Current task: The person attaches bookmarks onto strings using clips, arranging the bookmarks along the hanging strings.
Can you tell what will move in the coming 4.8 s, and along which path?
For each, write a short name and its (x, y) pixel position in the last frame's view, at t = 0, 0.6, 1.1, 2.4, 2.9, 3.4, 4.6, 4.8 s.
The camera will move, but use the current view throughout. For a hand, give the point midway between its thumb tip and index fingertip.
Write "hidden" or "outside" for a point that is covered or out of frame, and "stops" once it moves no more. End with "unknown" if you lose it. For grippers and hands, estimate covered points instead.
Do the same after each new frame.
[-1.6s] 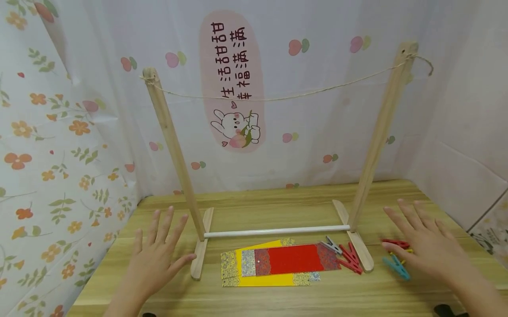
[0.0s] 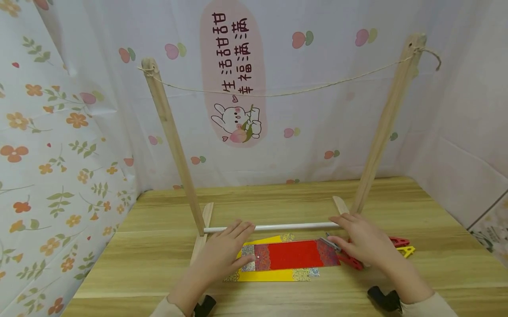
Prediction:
red bookmark: (296, 254) (296, 254) (297, 255) (292, 253) (285, 252) (285, 253) (251, 233) (242, 229)
gray clip: (330, 242) (330, 240) (330, 237) (331, 245) (333, 239) (331, 235) (313, 230) (306, 227)
left hand: (257, 243) (271, 251) (274, 259) (269, 258) (265, 253) (264, 252) (231, 241) (223, 238)
right hand: (333, 230) (327, 235) (328, 241) (335, 249) (329, 241) (328, 238) (313, 231) (307, 227)

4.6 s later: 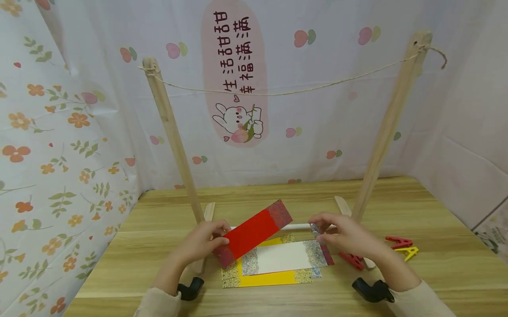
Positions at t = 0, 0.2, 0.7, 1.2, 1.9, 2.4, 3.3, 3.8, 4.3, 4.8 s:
red bookmark: (252, 233) (244, 229) (229, 214) (222, 201) (212, 177) (197, 164) (191, 151) (181, 142) (184, 139) (182, 137)
gray clip: (315, 231) (308, 227) (289, 219) (275, 199) (245, 169) (224, 140) (207, 95) (191, 75) (184, 71) (176, 76)
left hand: (233, 241) (225, 238) (208, 231) (201, 222) (194, 202) (185, 193) (185, 182) (177, 175) (180, 170) (179, 169)
right hand: (316, 232) (309, 228) (290, 221) (274, 200) (245, 165) (224, 135) (209, 86) (194, 66) (185, 59) (174, 63)

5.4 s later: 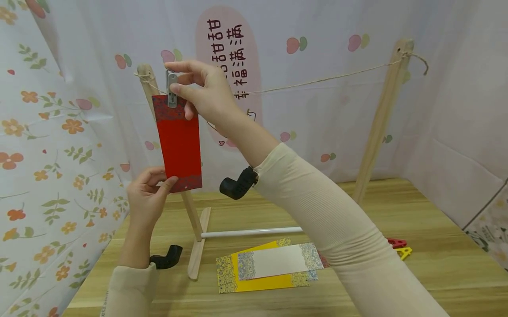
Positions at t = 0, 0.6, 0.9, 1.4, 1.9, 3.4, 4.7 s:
left hand: (176, 175) (176, 183) (174, 189) (165, 200) (185, 208) (262, 250) (266, 268)
right hand: (170, 75) (188, 81) (205, 93) (231, 129) (278, 165) (346, 231) (348, 265)

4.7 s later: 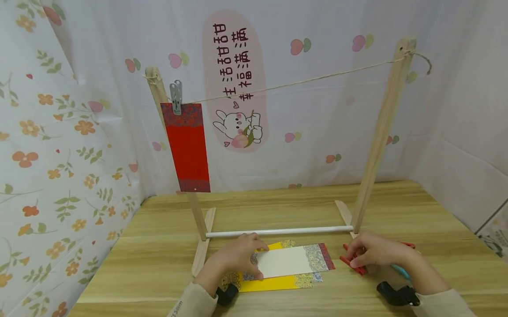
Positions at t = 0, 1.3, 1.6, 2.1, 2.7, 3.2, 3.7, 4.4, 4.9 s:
cream bookmark: (285, 262) (282, 262) (282, 263) (280, 265) (277, 252) (265, 227) (247, 214) (237, 194) (229, 181)
red clip: (352, 263) (343, 251) (343, 250) (343, 245) (337, 241) (328, 231) (311, 219) (283, 182) (262, 164)
left hand: (270, 267) (266, 267) (266, 265) (260, 262) (256, 256) (243, 238) (226, 230) (218, 215) (212, 205)
right hand: (352, 265) (340, 248) (340, 247) (339, 241) (336, 237) (327, 229) (309, 218) (281, 184) (262, 163)

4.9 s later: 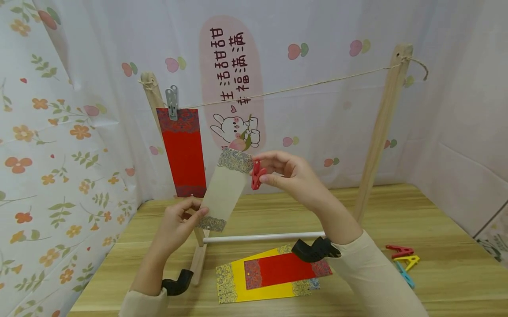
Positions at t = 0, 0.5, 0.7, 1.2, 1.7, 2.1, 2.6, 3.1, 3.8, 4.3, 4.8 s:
cream bookmark: (225, 188) (217, 178) (215, 173) (212, 165) (211, 161) (214, 158) (213, 157) (215, 156) stops
red clip: (257, 174) (236, 152) (230, 139) (222, 114) (212, 100) (207, 92) (207, 95) (210, 99) (208, 104) (207, 110) (207, 110)
left hand: (209, 211) (206, 203) (205, 200) (205, 194) (209, 190) (212, 187) (212, 185) (214, 184) (214, 184) (214, 196) (226, 222)
right hand: (259, 169) (238, 146) (233, 133) (227, 107) (217, 92) (210, 83) (206, 84) (208, 88) (205, 93) (213, 97) (251, 126)

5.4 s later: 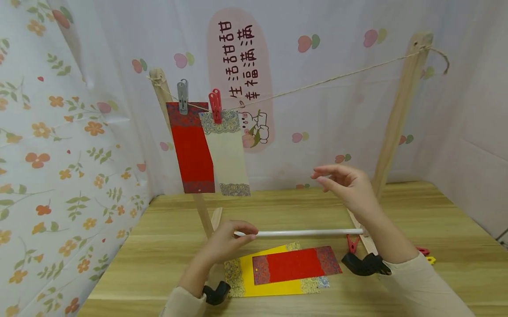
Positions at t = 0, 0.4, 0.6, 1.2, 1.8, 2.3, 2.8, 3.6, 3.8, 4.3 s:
red clip: (352, 244) (352, 244) (352, 244) (352, 244) (349, 255) (348, 257) (346, 255) (346, 246) (347, 246) (345, 241)
left hand: (260, 236) (272, 245) (279, 251) (280, 261) (280, 273) (279, 277) (277, 277) (276, 273) (276, 272) (275, 267)
right hand: (318, 175) (336, 200) (345, 211) (348, 236) (344, 249) (347, 251) (347, 256) (347, 247) (348, 249) (342, 246)

